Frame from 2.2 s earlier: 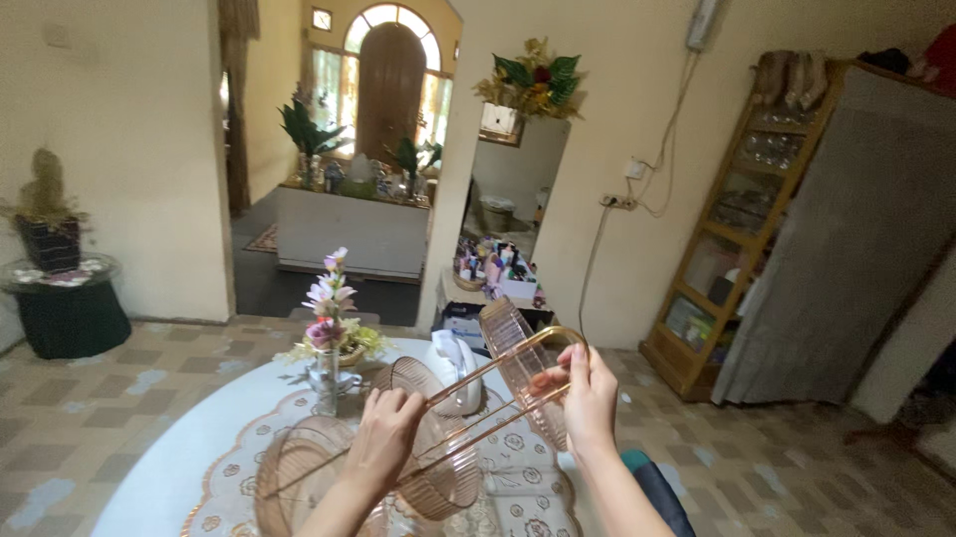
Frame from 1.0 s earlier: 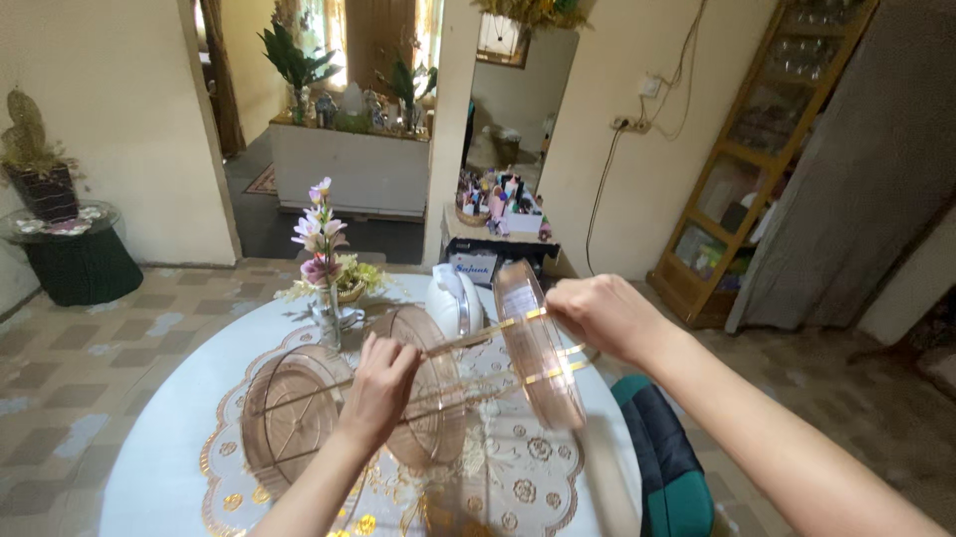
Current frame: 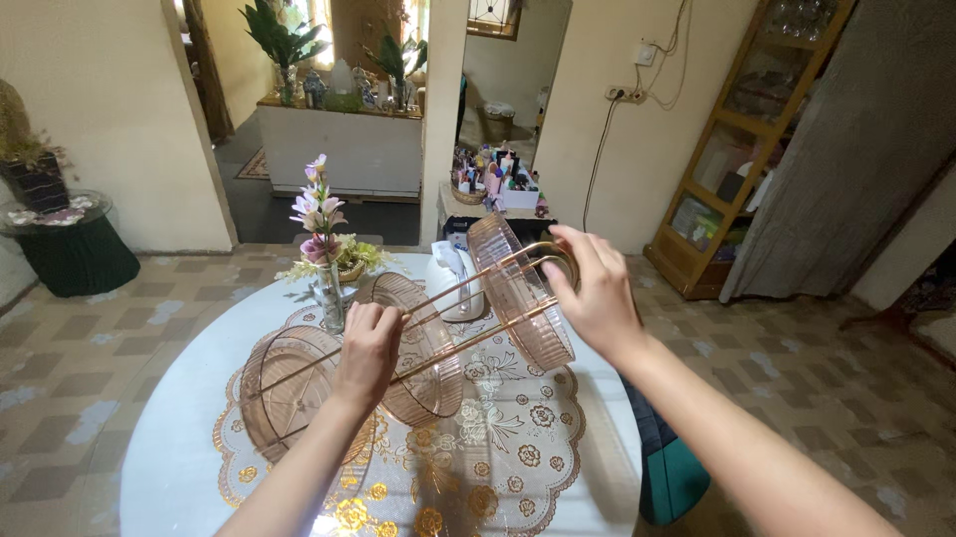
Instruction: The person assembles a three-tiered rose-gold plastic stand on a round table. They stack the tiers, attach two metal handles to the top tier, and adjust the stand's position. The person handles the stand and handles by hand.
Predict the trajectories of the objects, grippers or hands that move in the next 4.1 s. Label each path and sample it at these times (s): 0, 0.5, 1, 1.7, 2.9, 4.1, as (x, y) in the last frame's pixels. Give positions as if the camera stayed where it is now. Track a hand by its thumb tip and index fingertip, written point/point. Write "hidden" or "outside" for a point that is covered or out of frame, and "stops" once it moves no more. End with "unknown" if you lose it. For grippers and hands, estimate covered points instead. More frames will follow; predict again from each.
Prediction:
three-tiered rose-gold stand with metal handles: (412, 348) (413, 358) (411, 358) (403, 355) (413, 333) (393, 340)
left hand: (406, 319)/(397, 320) (410, 330)/(406, 327) (409, 334)/(404, 327) (403, 328)/(395, 326) (367, 326)/(369, 323) (366, 240)/(368, 231)
right hand: (545, 266)/(548, 242) (548, 274)/(538, 271) (543, 274)/(549, 285) (536, 260)/(533, 266) (452, 201)/(451, 236) (434, 234)/(428, 233)

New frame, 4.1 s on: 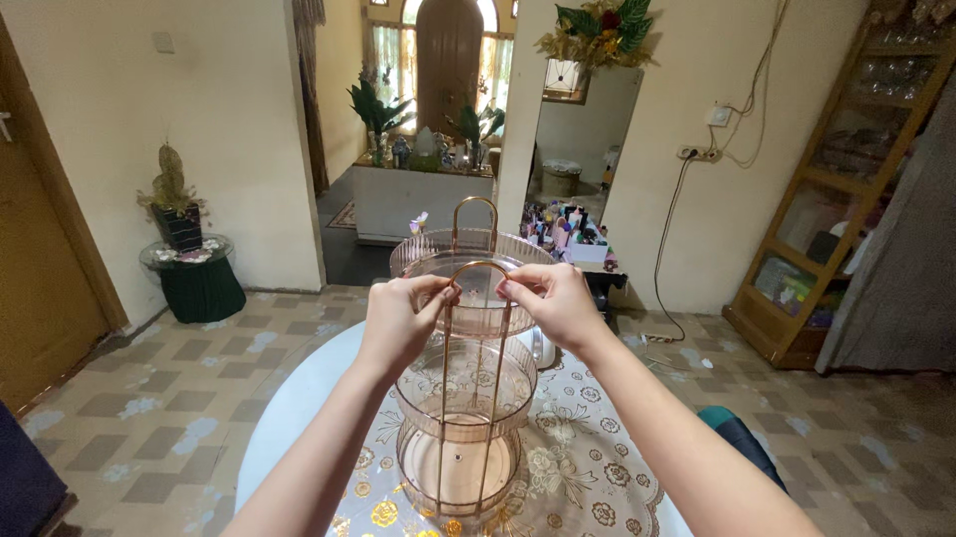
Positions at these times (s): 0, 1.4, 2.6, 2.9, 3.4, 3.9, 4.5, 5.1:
three-tiered rose-gold stand with metal handles: (466, 380) (458, 376) (465, 379) (470, 380) (484, 372) (489, 364) (490, 358) (497, 357)
left hand: (450, 292)/(452, 284) (384, 272)/(376, 238) (379, 260)/(382, 250) (420, 277)/(392, 231) (441, 277)/(402, 245) (487, 425)/(464, 368) (500, 421)/(473, 364) (492, 421)/(465, 395)
right hand: (506, 288)/(501, 288) (513, 299)/(512, 290) (557, 258)/(559, 266) (557, 256)/(545, 259) (578, 251)/(580, 246) (489, 424)/(497, 374) (501, 419)/(512, 370) (515, 420)/(520, 399)

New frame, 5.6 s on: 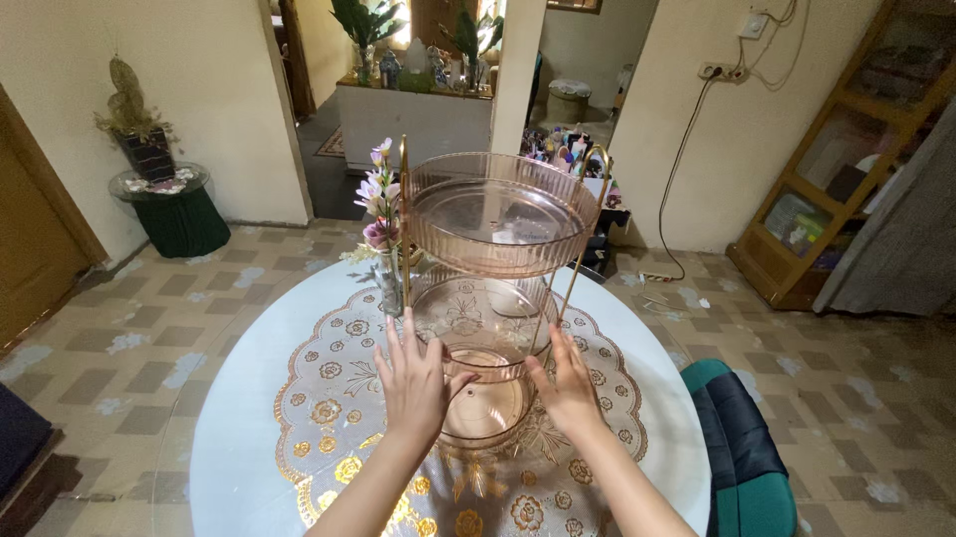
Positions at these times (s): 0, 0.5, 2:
left hand: (472, 376)/(439, 353) (437, 385)/(395, 330) (417, 396)/(369, 341)
right hand: (527, 357)/(553, 325) (508, 385)/(542, 334) (479, 401)/(505, 344)

